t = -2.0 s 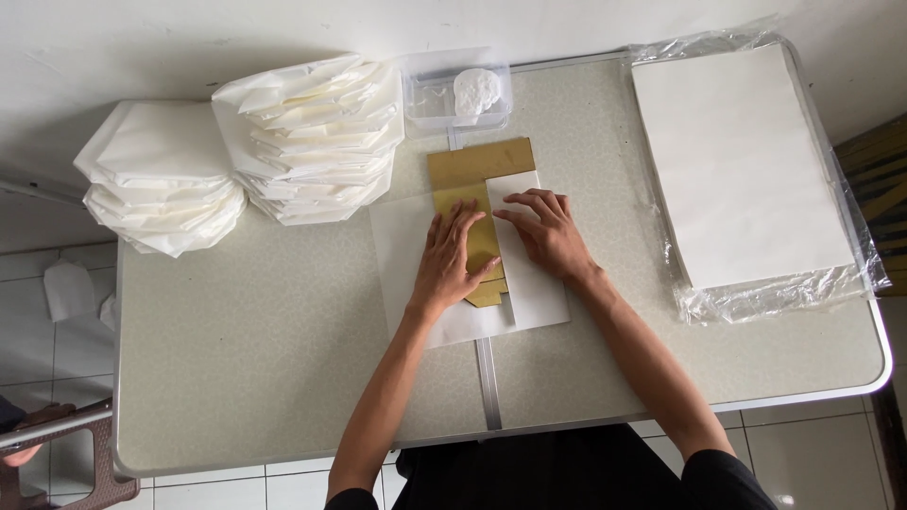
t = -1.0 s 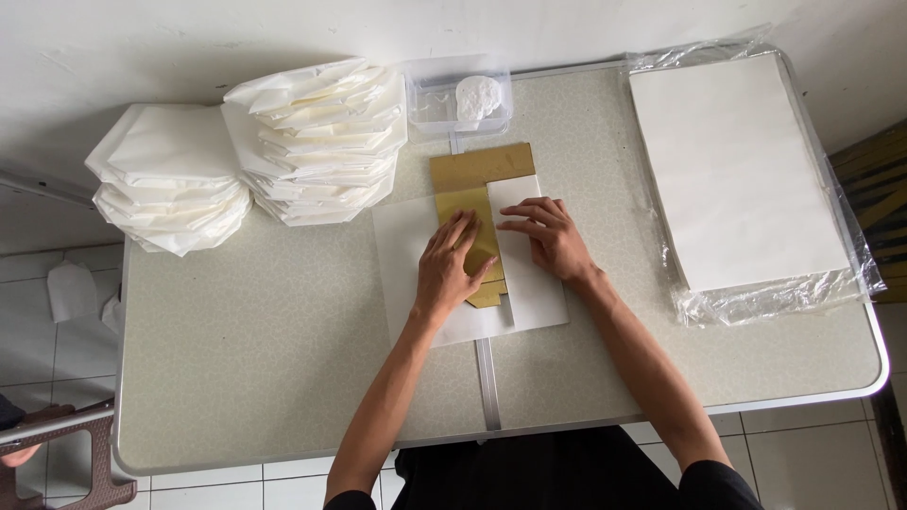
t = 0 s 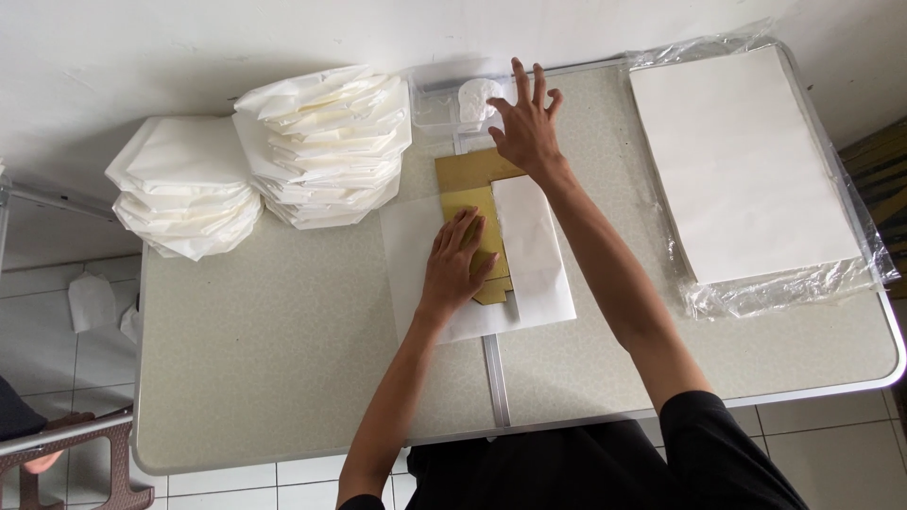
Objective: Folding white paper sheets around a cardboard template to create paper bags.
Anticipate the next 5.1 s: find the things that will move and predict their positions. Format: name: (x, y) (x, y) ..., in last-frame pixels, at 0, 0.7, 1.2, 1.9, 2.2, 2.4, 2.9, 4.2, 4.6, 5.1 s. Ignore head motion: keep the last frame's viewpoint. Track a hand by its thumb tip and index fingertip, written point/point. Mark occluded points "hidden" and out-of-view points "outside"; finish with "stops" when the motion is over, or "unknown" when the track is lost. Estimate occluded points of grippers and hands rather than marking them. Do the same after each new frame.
right hand: (491, 132)/(491, 104) (523, 244)/(503, 233) (526, 240)/(504, 234) (540, 233)/(512, 248) (538, 235)/(510, 247) (538, 239)/(509, 251) (544, 239)/(511, 253) (498, 138)/(486, 114) (529, 240)/(513, 222) (528, 257)/(512, 249)

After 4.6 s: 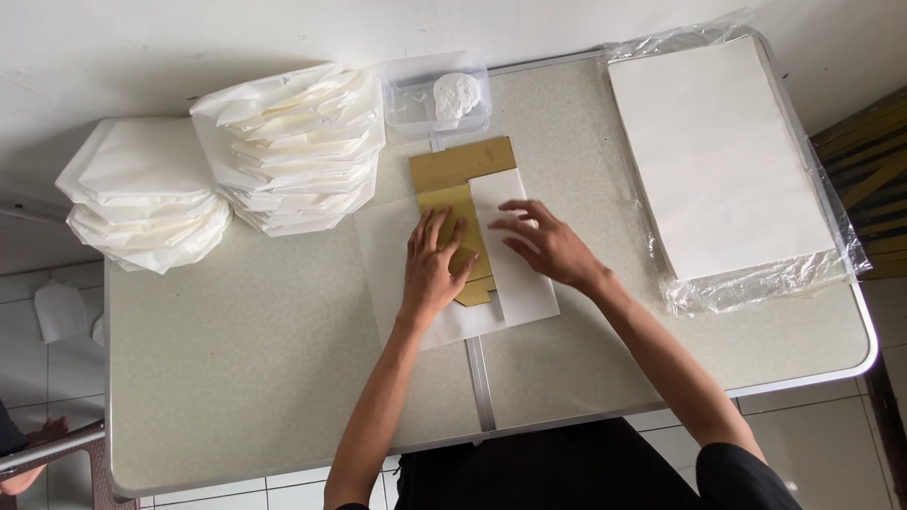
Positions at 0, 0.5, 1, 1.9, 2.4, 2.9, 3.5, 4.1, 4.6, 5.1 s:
right hand: (509, 242)/(492, 224) (508, 259)/(491, 252) (502, 271)/(484, 258) (501, 280)/(487, 264) (501, 288)/(496, 281) (515, 290)/(489, 260) (504, 283)/(501, 283) (506, 277)/(499, 275) (509, 282)/(495, 279) (518, 280)/(503, 280)

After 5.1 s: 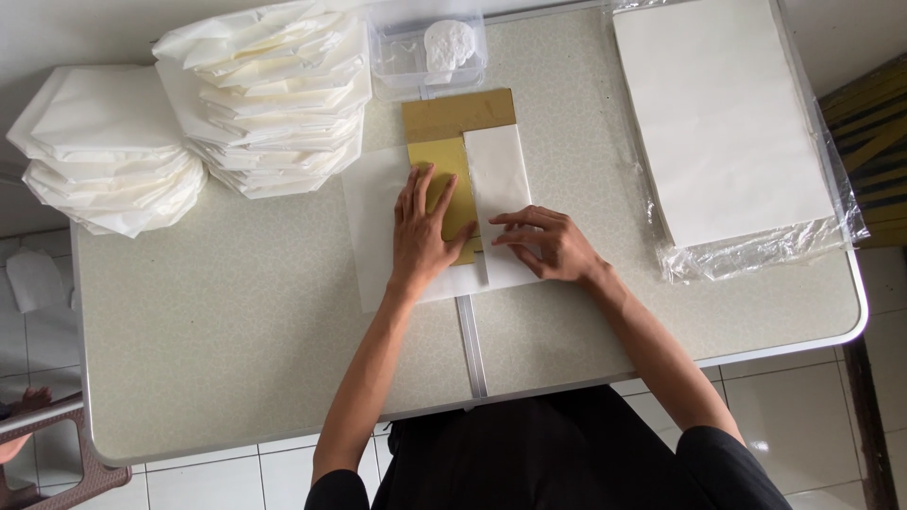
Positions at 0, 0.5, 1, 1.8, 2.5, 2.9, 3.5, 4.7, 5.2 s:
left hand: (476, 223)/(456, 179) (475, 219)/(457, 176) (474, 219)/(457, 177) (475, 219)/(460, 182) (474, 221)/(460, 180) (476, 221)/(460, 180) (474, 220)/(459, 179) (458, 207)/(452, 176) (405, 202)/(363, 186)
right hand: (510, 245)/(495, 245) (488, 107)/(476, 86) (458, 92)/(455, 60) (485, 221)/(480, 215) (492, 269)/(491, 268) (492, 261)/(493, 259) (491, 268)/(484, 263) (483, 286)/(490, 179) (484, 200)/(483, 151)

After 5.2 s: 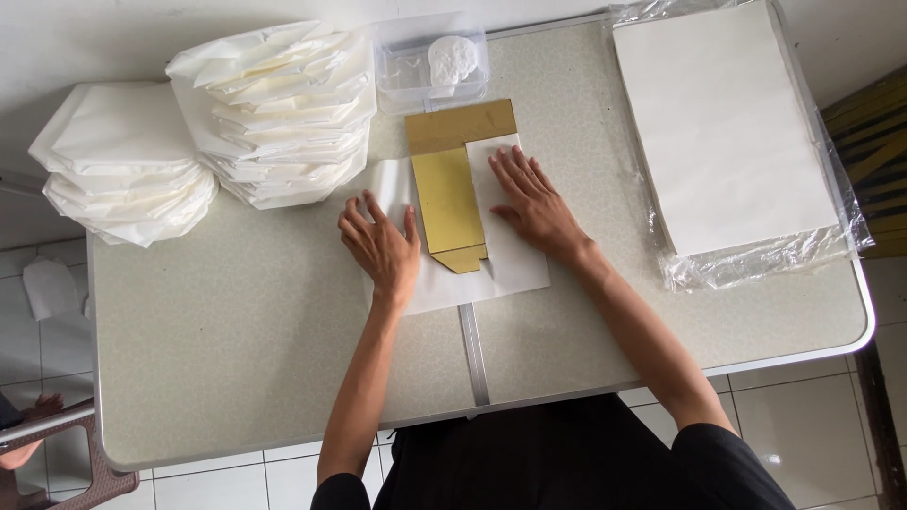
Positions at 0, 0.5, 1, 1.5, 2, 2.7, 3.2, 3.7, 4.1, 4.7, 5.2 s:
white paper sheet: (462, 227) (467, 227) (475, 220) stops
left hand: (410, 210)/(369, 195) (408, 223)/(392, 159) (472, 201)/(474, 166) (442, 150)/(431, 150) (451, 146)/(448, 144) (462, 151)/(459, 145) (463, 155)/(466, 142) (463, 157)/(468, 143) (463, 158)/(467, 143) (472, 177)/(462, 141) (480, 229)/(468, 183)
right hand: (488, 208)/(487, 159) (492, 207)/(488, 156) (488, 209)/(487, 157) (490, 206)/(486, 159) (490, 206)/(487, 159) (484, 238)/(490, 154) (484, 243)/(492, 154) (486, 242)/(493, 155) (485, 240)/(493, 155) (485, 234)/(494, 155) (488, 219)/(488, 160)

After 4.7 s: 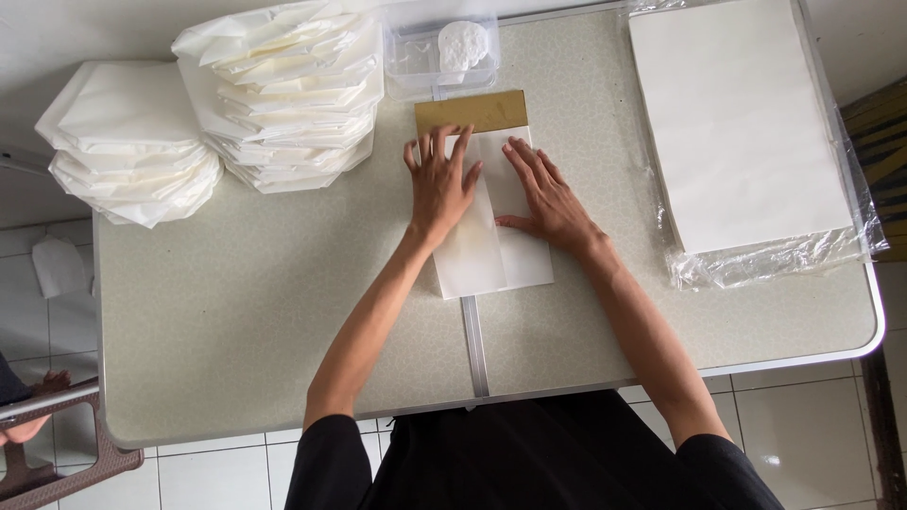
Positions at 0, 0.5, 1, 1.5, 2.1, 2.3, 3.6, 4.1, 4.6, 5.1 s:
left hand: (479, 165)/(470, 129) (485, 219)/(474, 172) (484, 222)/(475, 172) (507, 290)/(491, 206) (504, 294)/(487, 205) (505, 294)/(487, 205) (453, 128)/(449, 132) (466, 141)/(456, 140) (467, 143)/(455, 140) (470, 148)/(457, 124)

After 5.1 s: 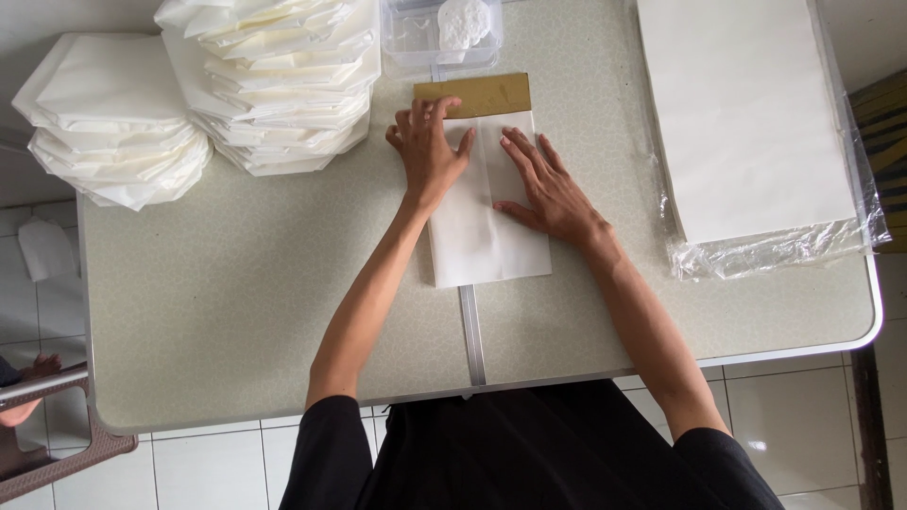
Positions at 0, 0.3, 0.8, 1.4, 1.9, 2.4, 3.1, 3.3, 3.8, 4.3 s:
left hand: (470, 133)/(457, 107) (491, 192)/(473, 146) (497, 215)/(475, 160) (495, 217)/(476, 161) (505, 274)/(488, 187) (503, 278)/(489, 187) (504, 255)/(488, 177) (475, 165)/(475, 128) (474, 128)/(465, 125) (478, 108)/(466, 112)

